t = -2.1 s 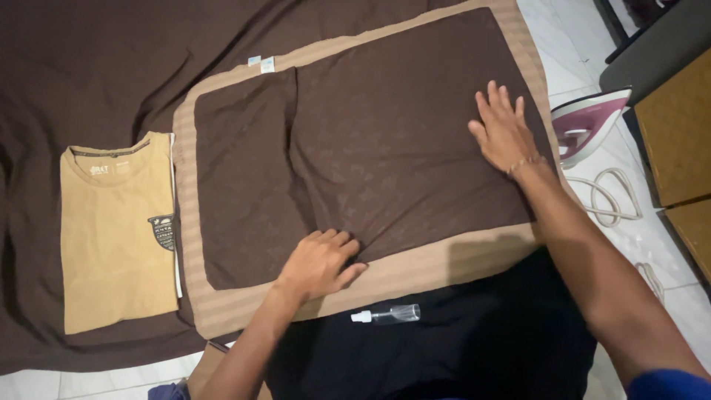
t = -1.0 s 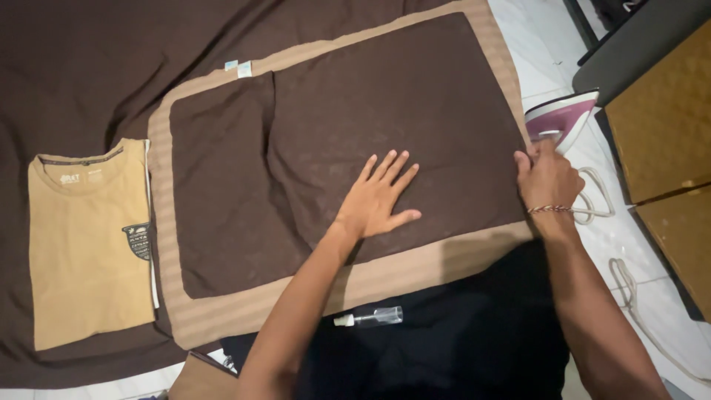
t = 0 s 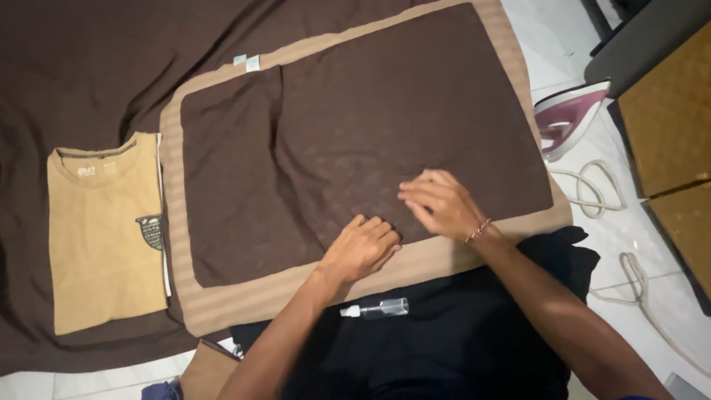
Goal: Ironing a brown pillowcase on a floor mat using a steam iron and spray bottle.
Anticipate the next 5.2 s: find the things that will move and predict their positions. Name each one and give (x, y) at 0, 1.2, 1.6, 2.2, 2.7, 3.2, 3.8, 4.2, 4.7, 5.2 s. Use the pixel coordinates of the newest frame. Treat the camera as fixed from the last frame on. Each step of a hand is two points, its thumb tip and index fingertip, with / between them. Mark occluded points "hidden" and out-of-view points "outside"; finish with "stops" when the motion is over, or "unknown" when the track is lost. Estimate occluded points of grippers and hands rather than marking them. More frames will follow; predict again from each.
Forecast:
left hand: (397, 249)/(391, 246) (427, 177)/(429, 144) (442, 205)/(444, 158) (457, 197)/(462, 172) (378, 179)/(356, 153) (342, 207)/(307, 189) (297, 224)/(274, 226) (270, 229)/(269, 235) (268, 232)/(268, 240) (274, 231)/(273, 241)
right hand: (409, 201)/(403, 192) (434, 239)/(429, 234) (444, 169)/(442, 155) (526, 160)/(539, 145) (456, 141)/(470, 110) (366, 166)/(365, 136) (304, 220)/(293, 190) (298, 238)/(286, 221) (294, 242)/(286, 238) (294, 239)/(286, 238)

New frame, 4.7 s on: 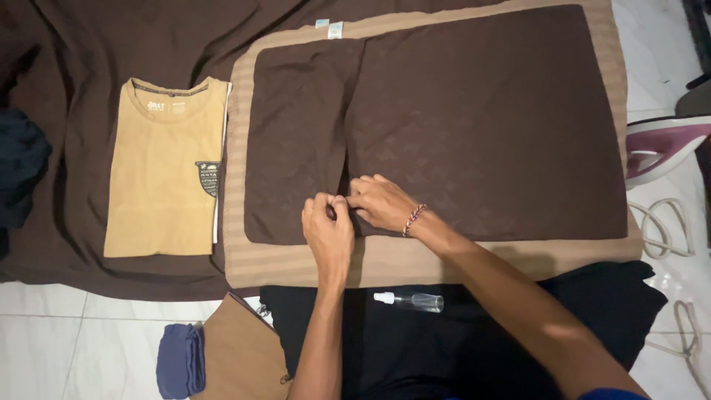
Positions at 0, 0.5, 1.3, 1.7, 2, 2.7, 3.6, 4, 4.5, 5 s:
brown pillowcase: (431, 134) (433, 138) (429, 135) (432, 134) (427, 134) (433, 135) (421, 137) (423, 145) (422, 150) (434, 136)
left hand: (339, 197)/(336, 205) (346, 197)/(342, 207) (371, 175)/(364, 178) (480, 159)/(473, 126) (544, 110)/(533, 80) (394, 108)/(362, 95) (395, 66)/(373, 50) (387, 69)/(366, 55) (386, 67)/(364, 60) (416, 123)/(390, 103)
right hand: (356, 213)/(348, 207) (360, 210)/(352, 207) (384, 226)/(383, 217) (532, 98)/(526, 78) (527, 105)/(533, 79) (528, 103)/(531, 76) (522, 108)/(526, 77) (521, 67)/(526, 45) (541, 42)/(559, 23) (534, 99)/(554, 76)

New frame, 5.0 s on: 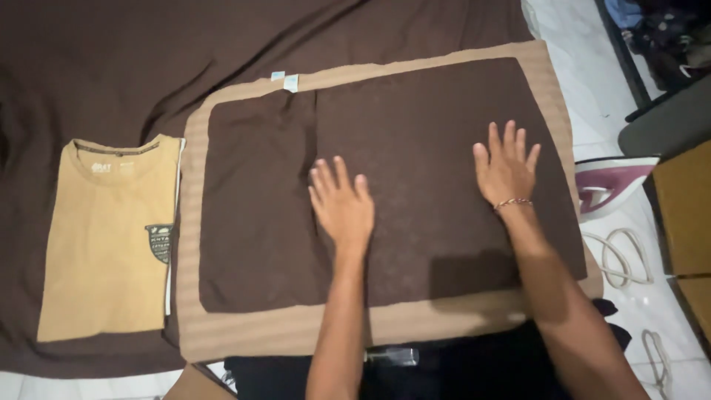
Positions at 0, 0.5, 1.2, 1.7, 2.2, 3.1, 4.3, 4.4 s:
brown pillowcase: (383, 187) (378, 186) (382, 210) (382, 197) (371, 199) (385, 189) stops
left hand: (363, 176)/(335, 157) (366, 205)/(334, 185) (351, 347)/(340, 333) (216, 280)/(192, 296) (234, 279)/(212, 261) (317, 275)/(282, 237) (255, 203)/(223, 188) (255, 203)/(223, 189)
right hand: (478, 147)/(495, 123) (447, 164)/(472, 135) (344, 322)/(330, 306) (318, 299)/(330, 295) (333, 200)/(333, 199) (314, 101)/(329, 94) (283, 127)/(296, 93) (283, 127)/(295, 93)

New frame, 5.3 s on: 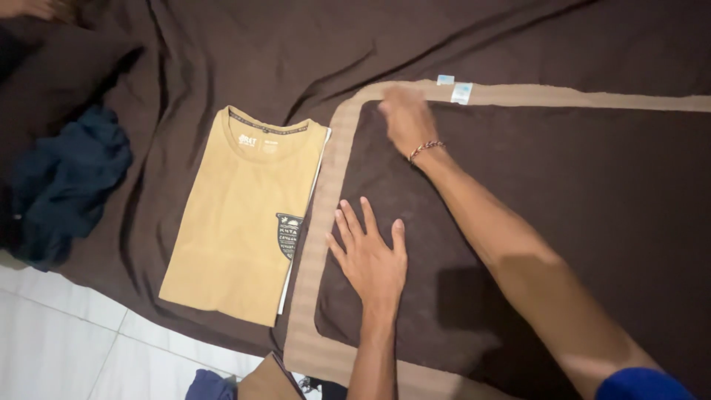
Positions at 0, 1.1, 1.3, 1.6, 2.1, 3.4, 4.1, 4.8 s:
brown pillowcase: (544, 239) (560, 250) (554, 252) (580, 273) stops
small clear spray bottle: outside outside outside outside outside outside (477, 357) outside
left hand: (399, 223)/(360, 200) (393, 223)/(355, 201) (387, 234)/(352, 211) (377, 291)/(341, 261) (458, 294)/(427, 255) (473, 367)/(464, 327) (464, 357)/(459, 335) (384, 393)/(389, 347)
right hand: (387, 113)/(386, 99) (430, 165)/(456, 126) (432, 205)/(466, 166) (434, 290)/(462, 239) (469, 356)/(488, 303) outside (476, 334)/(469, 305) (442, 367)/(455, 347)

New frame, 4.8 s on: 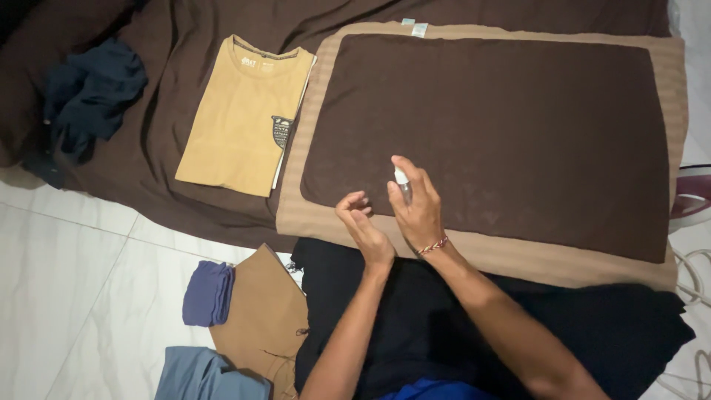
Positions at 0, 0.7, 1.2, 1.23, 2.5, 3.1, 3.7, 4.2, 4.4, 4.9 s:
small clear spray bottle: (404, 189) (469, 130) (594, 144) (606, 145) (456, 307) (450, 302) stops
pink and white steam iron: (692, 194) (692, 194) (692, 194) (692, 194) (692, 194) (692, 194) (692, 194) (709, 211) outside (690, 101)
left hand: (352, 212)/(359, 195) (368, 201)/(362, 193) (472, 197)/(466, 180) (482, 199)/(476, 180) (454, 207)/(455, 179) (490, 208)/(494, 183) (644, 235)/(657, 203) (645, 237)/(654, 204) (632, 227)/(634, 203) (462, 185)/(454, 161)
right hand: (393, 183)/(399, 157) (456, 121)/(469, 98) (579, 134)/(602, 111) (592, 135)/(619, 111) (437, 309)/(446, 282) (526, 243)/(538, 222) (676, 222)/outside (698, 217)/outside outside (693, 80)/outside

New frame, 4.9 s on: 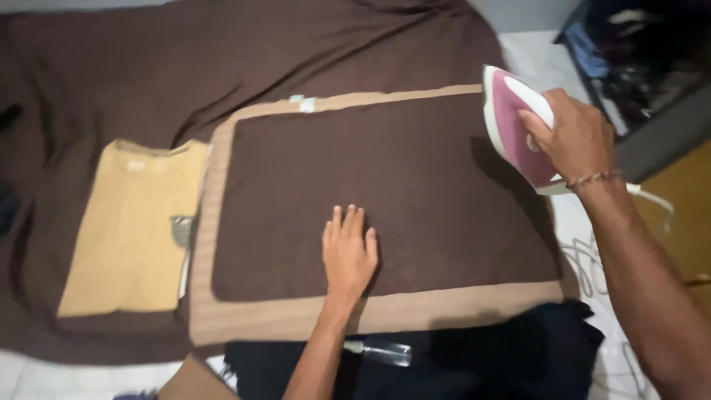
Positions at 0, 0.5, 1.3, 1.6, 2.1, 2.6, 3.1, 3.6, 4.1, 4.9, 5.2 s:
pink and white steam iron: (524, 131) (328, 150) (285, 174) (283, 175) (292, 135) (296, 122) (285, 141) (296, 121) (275, 156) (283, 132) (288, 141)
left hand: (371, 230)/(359, 208) (305, 252)/(256, 244) (286, 239)/(241, 236) (285, 239)/(240, 235) (284, 237)/(237, 233) (283, 237)/(237, 234) (282, 235)/(235, 230) (282, 236)/(235, 232) (281, 236)/(234, 231) (281, 237)/(234, 233) (275, 189)/(245, 177)
right hand: (522, 114)/(539, 108) (304, 143)/(326, 124) (266, 184)/(277, 166) (267, 189)/(272, 170) (271, 144)/(283, 128) (272, 122)/(279, 103) (271, 154)/(278, 135) (271, 112)/(283, 97) (250, 153)/(266, 138) (259, 123)/(276, 106) (267, 132)/(285, 119)

